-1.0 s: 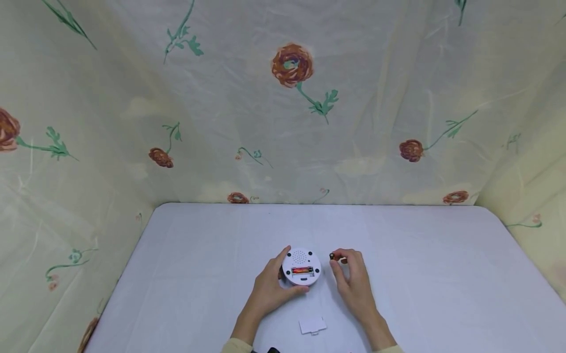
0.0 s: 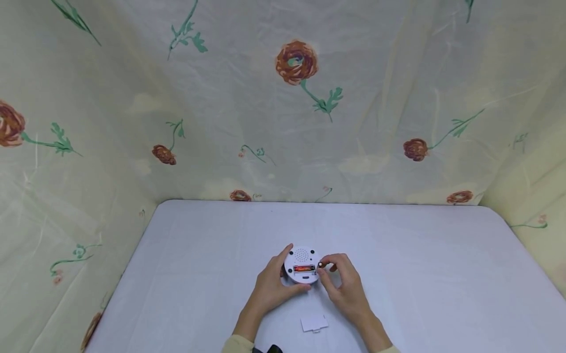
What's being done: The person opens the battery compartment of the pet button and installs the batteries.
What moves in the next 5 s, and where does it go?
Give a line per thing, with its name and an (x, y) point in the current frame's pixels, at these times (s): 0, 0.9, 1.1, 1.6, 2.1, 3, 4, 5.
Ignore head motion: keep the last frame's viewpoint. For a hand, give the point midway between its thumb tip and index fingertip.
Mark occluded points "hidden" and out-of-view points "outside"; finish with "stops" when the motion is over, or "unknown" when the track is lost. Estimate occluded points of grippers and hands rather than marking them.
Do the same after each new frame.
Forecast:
orange and black battery: (325, 265) (312, 270) (308, 270) (305, 273) (311, 275) stops
right hand: (327, 260) (316, 264) (313, 264) (312, 263) (314, 251) stops

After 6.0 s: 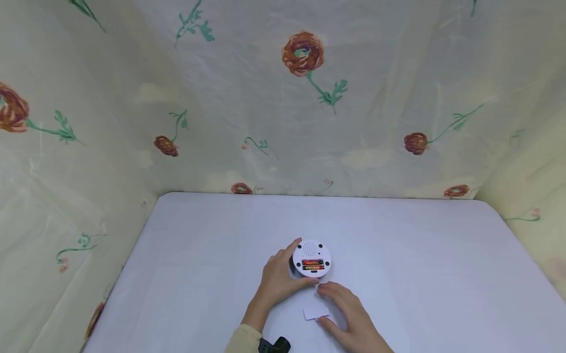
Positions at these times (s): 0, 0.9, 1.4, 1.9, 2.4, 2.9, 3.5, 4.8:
white battery compartment cover: (316, 312) (320, 311) (320, 303) (320, 285) (319, 274) (316, 271) (315, 266) (314, 266)
right hand: (326, 294) (329, 308) (329, 300) (330, 285) (328, 273) (326, 268) stops

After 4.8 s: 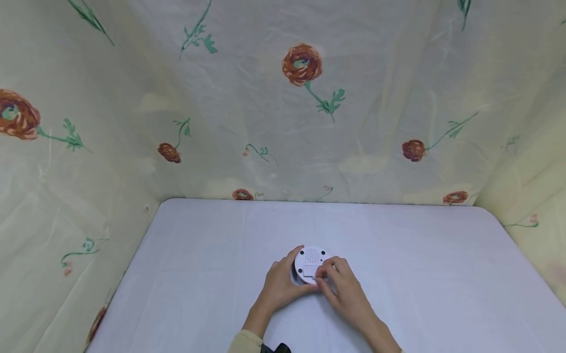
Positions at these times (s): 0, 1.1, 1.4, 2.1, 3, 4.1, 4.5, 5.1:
left hand: (320, 259) (320, 258) (320, 259) (321, 259) (321, 259) (316, 252) (311, 245) (313, 247)
right hand: (326, 272) (327, 258) (329, 255) (329, 256) (329, 255) (327, 261) (331, 257) (331, 257)

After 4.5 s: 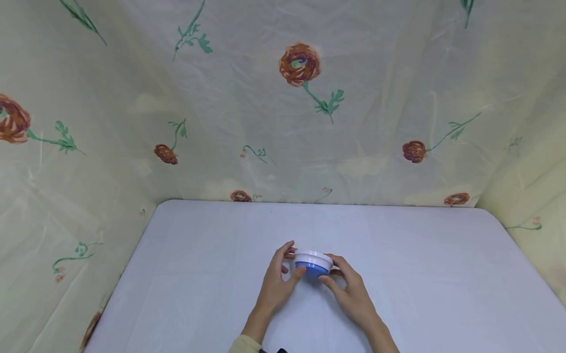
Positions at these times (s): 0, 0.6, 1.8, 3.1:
left hand: (309, 248) (311, 250) (310, 250) (319, 260)

